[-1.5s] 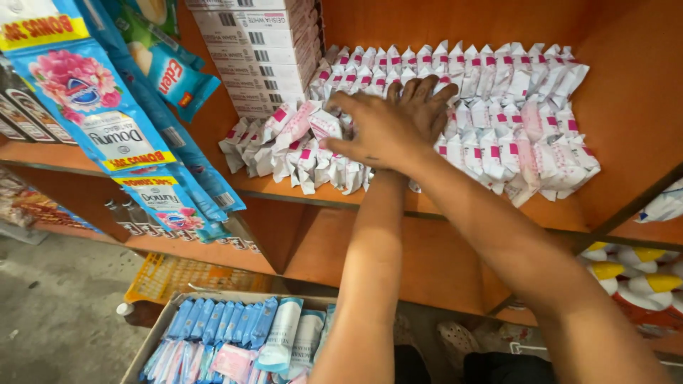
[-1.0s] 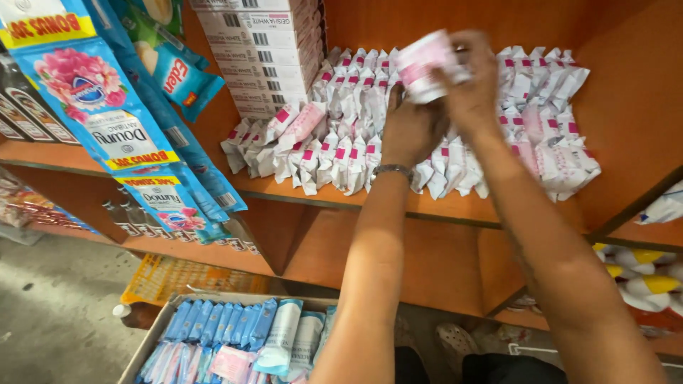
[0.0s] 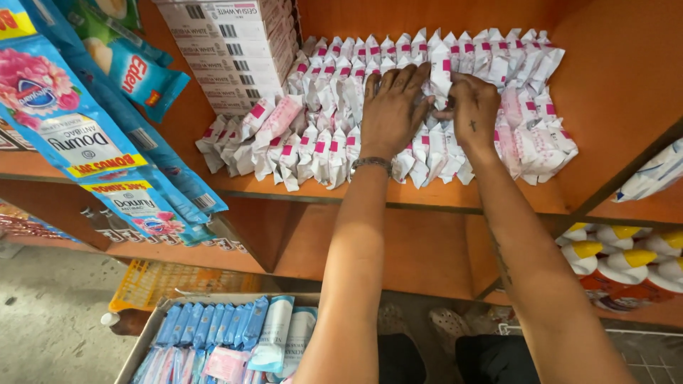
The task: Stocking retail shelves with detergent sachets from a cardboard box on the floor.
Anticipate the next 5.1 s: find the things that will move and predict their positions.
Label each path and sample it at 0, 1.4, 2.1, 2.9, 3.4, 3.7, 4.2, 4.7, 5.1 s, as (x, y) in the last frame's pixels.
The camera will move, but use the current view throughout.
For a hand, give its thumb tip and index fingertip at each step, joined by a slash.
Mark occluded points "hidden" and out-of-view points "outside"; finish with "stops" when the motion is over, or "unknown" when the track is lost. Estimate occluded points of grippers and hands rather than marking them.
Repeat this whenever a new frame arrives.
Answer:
white sachet with magenta label: (441, 77) (433, 91) (440, 94) (440, 94) (440, 94) hidden hidden hidden hidden
pink and white sachet: (280, 117) (280, 117) (289, 117) (489, 67) (460, 82) (458, 83) (461, 84) (447, 97) (447, 97)
white sachet with magenta label: (257, 116) (257, 116) (257, 116) (257, 116) (257, 116) (257, 116) (257, 116) (257, 116) (251, 133)
left hand: (433, 98)/(426, 65) (432, 102)/(432, 72) (434, 112)/(436, 74) (432, 103)/(435, 71) (435, 102)/(439, 69) (433, 104)/(457, 71) (436, 110)/(453, 72) (435, 108)/(447, 71) (430, 108)/(449, 71)
right hand: (459, 81)/(443, 77) (442, 96)/(432, 80) (309, 130)/(303, 98) (496, 75)/(502, 61) (454, 104)/(473, 102) (454, 110)/(469, 95) (460, 102)/(477, 92) (315, 110)/(315, 97) (261, 146)/(264, 117)

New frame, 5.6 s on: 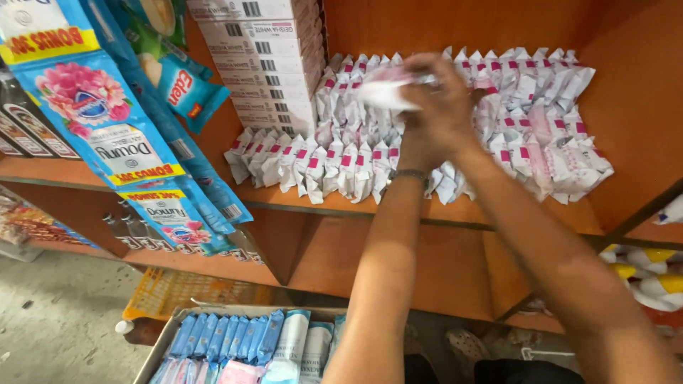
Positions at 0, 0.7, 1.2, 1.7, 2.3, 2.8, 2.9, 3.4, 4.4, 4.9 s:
white sachet with magenta label: (391, 89) (509, 105) (500, 106) (499, 105) hidden hidden hidden hidden hidden hidden
left hand: (469, 123)/(472, 93) (456, 126)/(479, 89) (454, 125)/(477, 88) (454, 125)/(480, 91) (423, 199)/(430, 154) (300, 352)/(302, 336) (292, 374)/(294, 359) outside outside (260, 381)/outside
right hand: (403, 97)/(405, 71) (506, 102)/(502, 92) (512, 117)/(507, 85) (501, 121)/(505, 88) (512, 128)/(520, 110) (374, 273)/(366, 272) (344, 314)/(334, 313) outside outside outside

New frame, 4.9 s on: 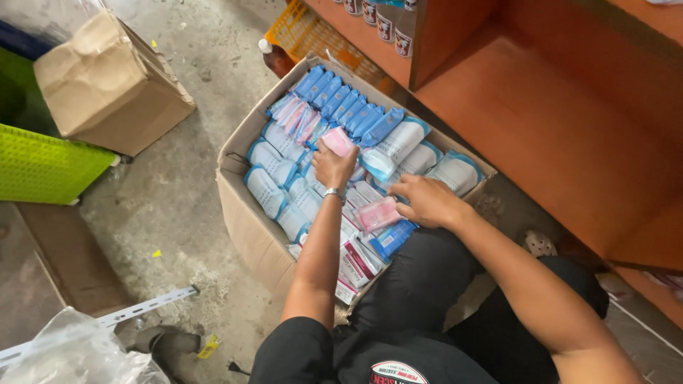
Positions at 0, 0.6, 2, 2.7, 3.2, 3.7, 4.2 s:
pink packet: (337, 142) (388, 218) (389, 215) (392, 223) (391, 223) (386, 210) hidden
pink packet: (379, 214) (393, 227) (393, 225) hidden hidden hidden hidden
small stack of pink packets: (351, 166) (351, 166) (341, 178) (386, 216) (389, 217) (381, 204) (382, 206)
left hand: (357, 148)/(319, 142) (382, 239)/(376, 200) (350, 194)/(324, 174) (369, 215)/(361, 200) (381, 213)/(369, 214) (386, 213)/(368, 196) (307, 149)/(308, 150)
right hand: (398, 207)/(390, 191) (402, 207)/(389, 185) (410, 197)/(399, 191) (397, 214)/(389, 194) (393, 210)/(394, 187) (394, 206)/(387, 182) (391, 201)/(389, 179)

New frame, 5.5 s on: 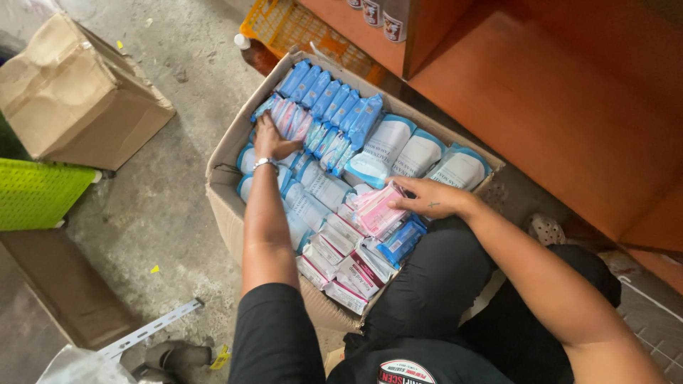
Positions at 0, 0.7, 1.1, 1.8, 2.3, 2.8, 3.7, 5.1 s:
bundle of pink and blue packets: (288, 119) (283, 127) (285, 129) (350, 204) (366, 223) (368, 237) (380, 219) (562, 173)
left hand: (303, 147)/(266, 109) (309, 132)/(258, 130) (304, 133)/(254, 132) (373, 213)/(323, 179) (398, 240)/(372, 220) (394, 266)/(386, 247) (346, 210)/(361, 211) (483, 162)/(450, 105)
right hand: (390, 205)/(385, 184) (387, 210)/(383, 187) (388, 209)/(384, 185) (393, 207)/(388, 189) (402, 186)/(390, 193) (393, 216)/(382, 185) (398, 222)/(395, 179) outside/(610, 134)

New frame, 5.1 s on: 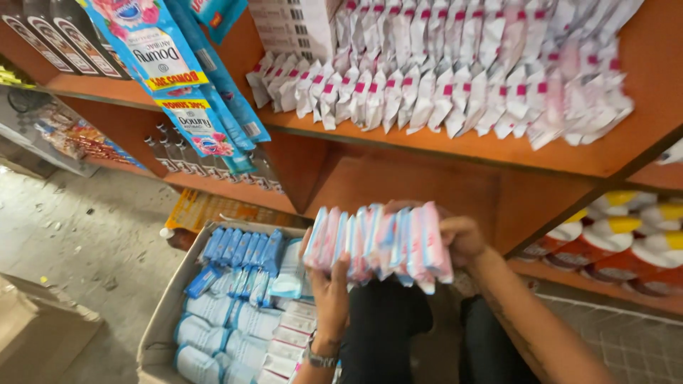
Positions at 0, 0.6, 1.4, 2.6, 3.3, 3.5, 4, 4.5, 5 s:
bundle of pink and blue packets: (378, 245) (336, 58) (354, 56) (343, 62) stops
pink and blue packet: hidden hidden (403, 62) (555, 25) (560, 17) (561, 18) (557, 23) (555, 27) (556, 36)
left hand: (342, 257)/(311, 232) (299, 60)/(271, 54) (358, 72)/(321, 34) (536, 82)/(537, 21) (541, 82)/(538, 23) (543, 83)/(541, 22) (537, 84)/(535, 26) (538, 86)/(534, 27) (452, 89)/(428, 62)
right hand: (441, 236)/(389, 216) (394, 55)/(377, 39) (389, 96)/(401, 30) (550, 45)/(566, 12) (554, 47)/(564, 28) (555, 46)/(564, 28) (551, 48)/(561, 39) (552, 52)/(562, 35) (553, 61)/(565, 36)

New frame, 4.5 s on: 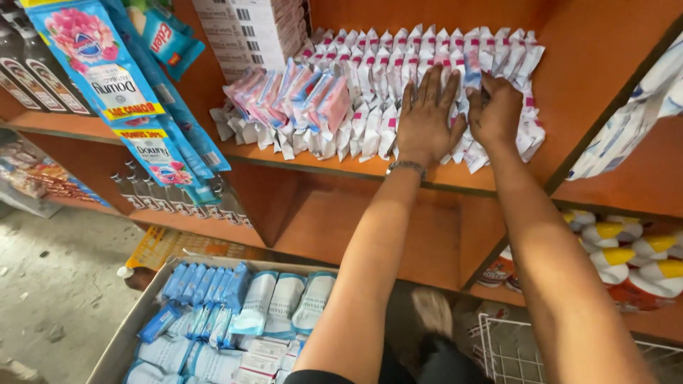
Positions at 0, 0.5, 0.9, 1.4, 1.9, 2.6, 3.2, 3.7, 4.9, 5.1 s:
pink and blue packet: (335, 103) (346, 108) (355, 112) (448, 77) (489, 73) (484, 77) (481, 68) (484, 72) (489, 60) (491, 58)
pink and blue packet: (319, 96) (319, 96) (319, 96) (319, 96) (319, 96) (319, 96) (326, 99) (385, 82) (513, 53) (520, 56)
left hand: (462, 118)/(454, 71) (388, 119)/(365, 96) (355, 129)/(349, 112) (439, 120)/(447, 108) (475, 92)/(476, 67) (424, 85)/(435, 76) (323, 120)/(311, 101) (376, 108)/(368, 95) (486, 89)/(494, 62) (486, 92)/(493, 71)
right hand: (472, 90)/(478, 77) (474, 98)/(481, 78) (469, 97)/(475, 74) (483, 75)/(480, 55) (502, 73)/(506, 42) (485, 97)/(494, 64) (480, 94)/(491, 60) (487, 95)/(503, 59) (506, 68)/(507, 65) (526, 61)/(523, 59)

